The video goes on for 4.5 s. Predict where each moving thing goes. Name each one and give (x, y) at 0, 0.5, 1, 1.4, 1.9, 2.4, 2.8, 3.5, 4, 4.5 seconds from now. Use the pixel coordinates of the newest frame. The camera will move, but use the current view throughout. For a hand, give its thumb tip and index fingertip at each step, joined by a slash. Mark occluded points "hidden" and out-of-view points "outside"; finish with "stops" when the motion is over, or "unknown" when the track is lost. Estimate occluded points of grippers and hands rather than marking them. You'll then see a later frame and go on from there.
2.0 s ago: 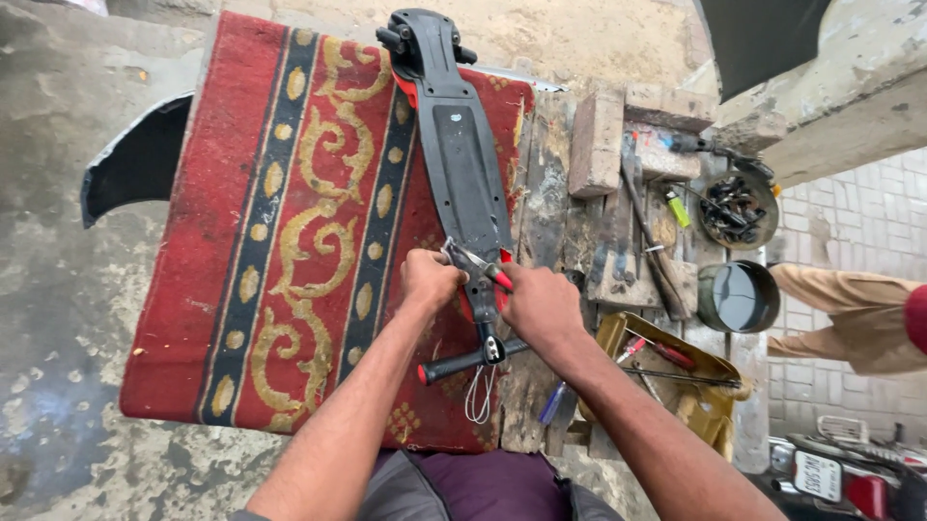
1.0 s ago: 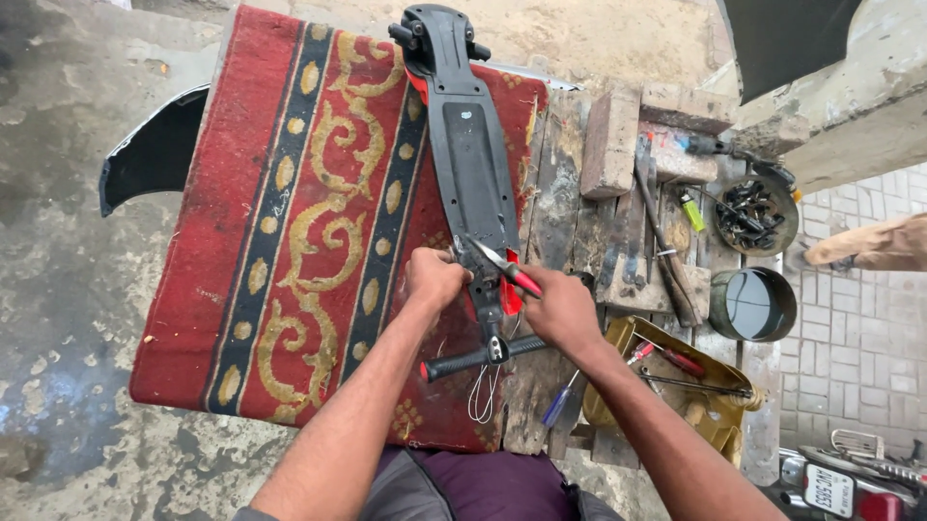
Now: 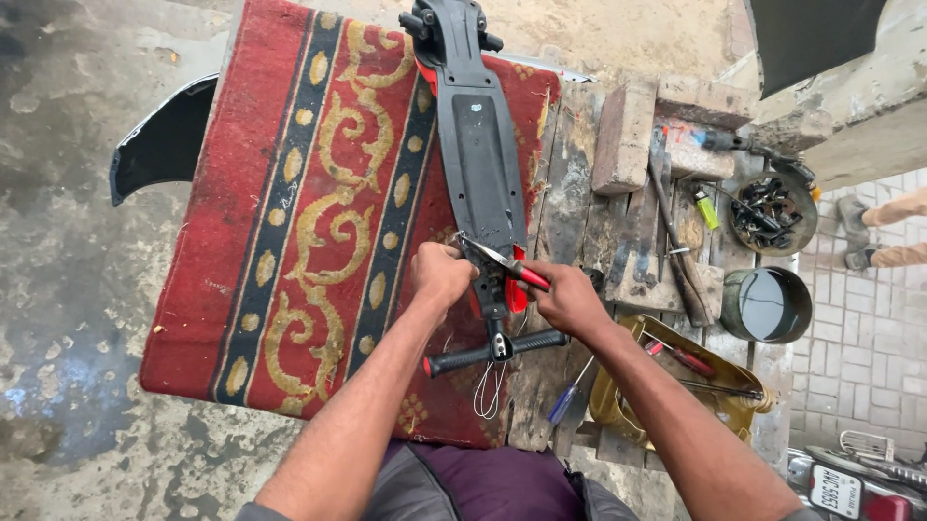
right hand: (521, 294)/(513, 271) (523, 293)/(510, 272) (523, 296)/(510, 269) (522, 294)/(510, 268) (526, 289)/(513, 265) (528, 284)/(516, 262) (530, 284)/(516, 259) (529, 291)/(517, 264) (533, 294)/(521, 265) (537, 292)/(534, 266)

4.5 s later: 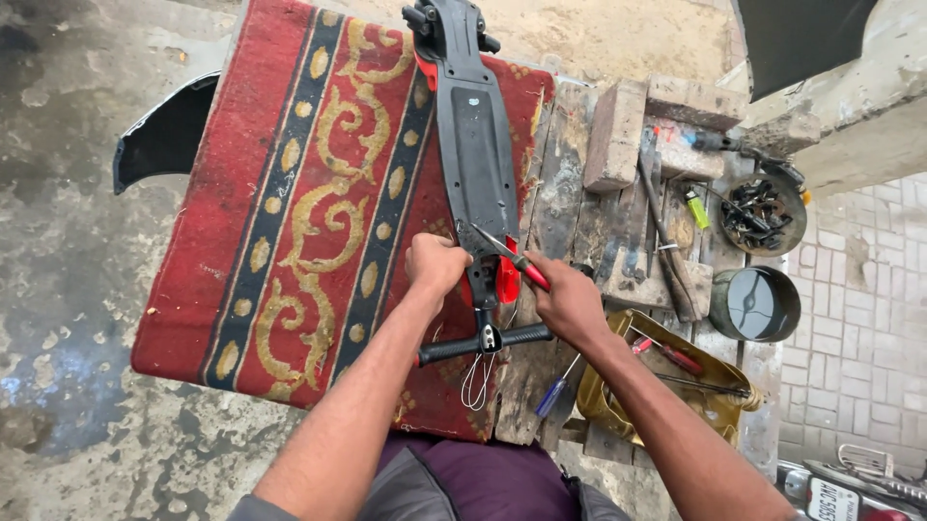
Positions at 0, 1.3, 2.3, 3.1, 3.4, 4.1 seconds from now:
right hand: (527, 283)/(524, 257) (517, 277)/(510, 251) stops

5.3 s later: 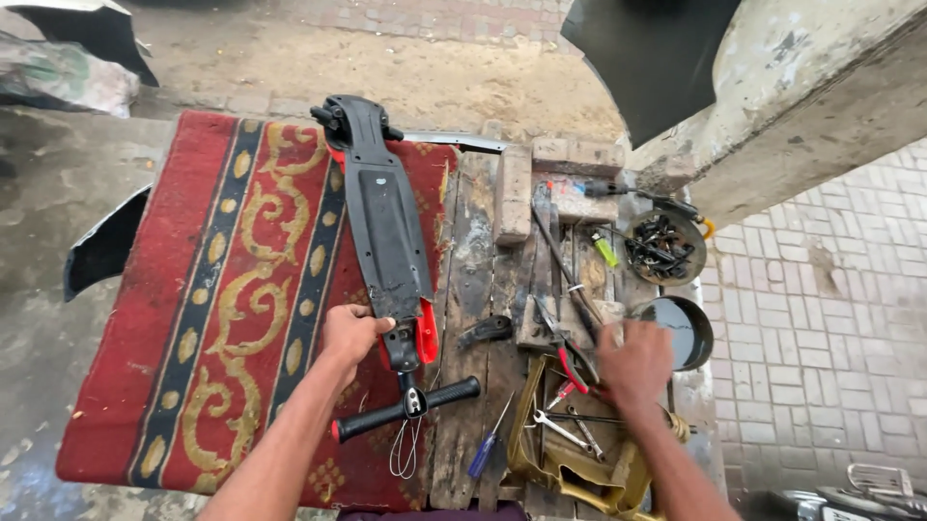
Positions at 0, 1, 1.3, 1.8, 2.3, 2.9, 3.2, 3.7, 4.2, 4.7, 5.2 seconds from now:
red and black kick scooter: (388, 249) (388, 252) (386, 249) (371, 247) stops
left hand: (388, 328)/(377, 319) (391, 328)/(377, 317) (396, 328)/(381, 318) (380, 325)/(385, 321) (382, 326)/(383, 319) (373, 328)/(380, 321) (371, 330)/(379, 319) (365, 323)/(377, 314) (383, 331)/(380, 319) (371, 321)/(377, 312) (384, 329)/(381, 319)
right hand: (610, 329)/(620, 331) (555, 306)/(567, 299) (409, 323)/(398, 290) (394, 335)/(364, 295) (394, 333)/(366, 290) (397, 345)/(366, 282) (396, 338)/(372, 278) (388, 352)/(355, 292) (395, 336)/(366, 270) (381, 348)/(356, 290) (394, 345)/(372, 274)

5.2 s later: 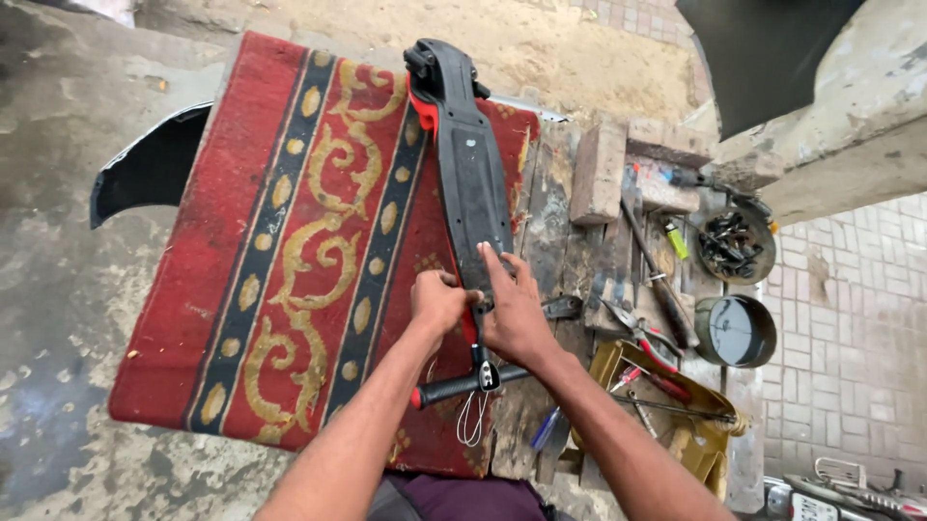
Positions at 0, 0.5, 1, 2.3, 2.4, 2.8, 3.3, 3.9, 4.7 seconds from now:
long metal rod with wooden handle: (656, 275) (656, 275) (656, 275) (660, 262) (656, 262) (659, 260) (667, 259) stops
left hand: (473, 298)/(468, 287) (460, 295)/(465, 288) (478, 302)/(461, 289) (473, 300)/(447, 285) (475, 300)/(449, 285) (472, 300)/(446, 286) (464, 299)/(441, 284) (464, 301)/(454, 285) (460, 297)/(448, 280)
right hand: (499, 317)/(482, 242) (495, 322)/(466, 267) (526, 321)/(512, 274) (651, 287)/(673, 284) (646, 287)/(663, 288) (647, 289)/(670, 284) (661, 303)/(689, 298) (490, 300)/(469, 259) (466, 314)/(489, 285)

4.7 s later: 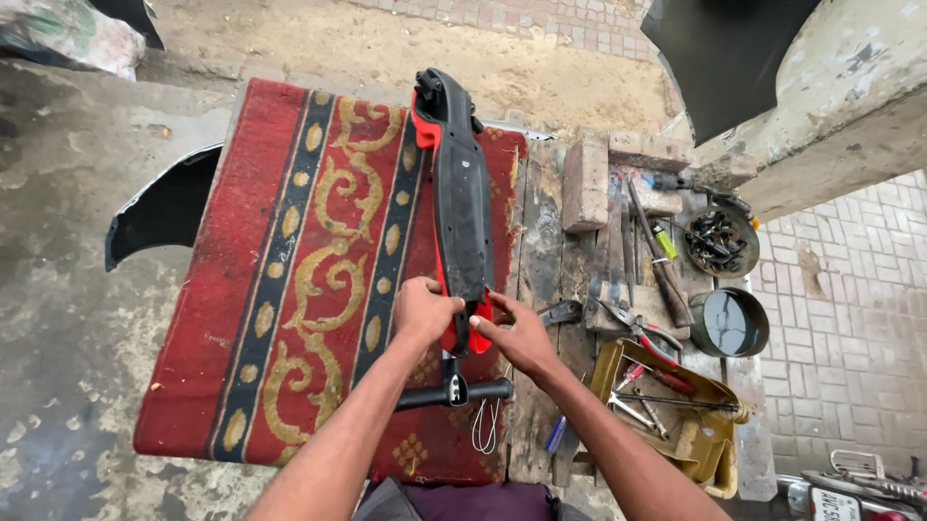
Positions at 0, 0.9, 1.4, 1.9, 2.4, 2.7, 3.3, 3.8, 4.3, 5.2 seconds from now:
red and black kick scooter: (461, 229) (493, 231) (503, 232) (501, 232) (504, 233) (503, 232) (500, 233) (507, 225) (508, 228) (512, 221)
red-handled pliers: (637, 326) (637, 326) (637, 326) (637, 326) (631, 327) (623, 324) (669, 266) (677, 221) (675, 215) (665, 189)
left hand: (465, 308)/(452, 294) (527, 308)/(489, 288) (535, 309)/(477, 281) (529, 313)/(475, 274) (529, 310)/(476, 272) (526, 309)/(474, 272) (522, 308)/(471, 267) (528, 307)/(478, 265) (531, 307)/(480, 267) (542, 307)/(488, 268)
right hand: (471, 323)/(490, 296) (507, 329)/(511, 302) (518, 328)/(517, 307) (586, 325)/(595, 309) (618, 342)/(637, 321) (628, 346)/(636, 325) (663, 287)/(663, 277) (691, 241)/(683, 240) (686, 238)/(682, 225) (680, 205)/(675, 209)

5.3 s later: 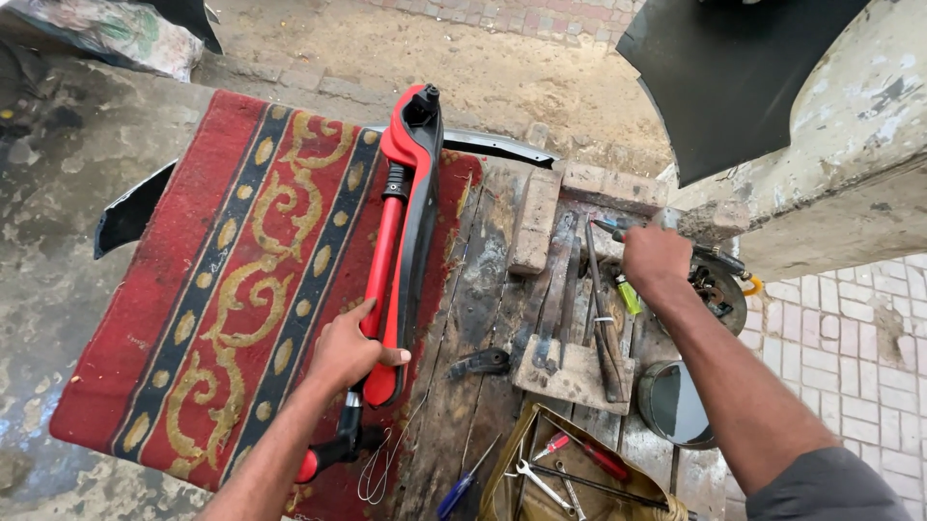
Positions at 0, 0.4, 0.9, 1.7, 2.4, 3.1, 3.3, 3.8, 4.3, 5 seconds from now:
red and black kick scooter: (404, 260) (404, 261) (402, 258) (388, 267) stops
red-handled pliers: (618, 233) (614, 236) (577, 254) (377, 377) (371, 385) (354, 383) (351, 381) stops
right hand: (634, 250)/(632, 258) (633, 253)/(632, 262) (598, 272)/(595, 250) (478, 378)/(464, 340) (481, 390)/(469, 352) (474, 382)/(457, 344) (473, 377)/(456, 341) (468, 388)/(453, 347) (469, 392)/(455, 350) (470, 396)/(456, 350)

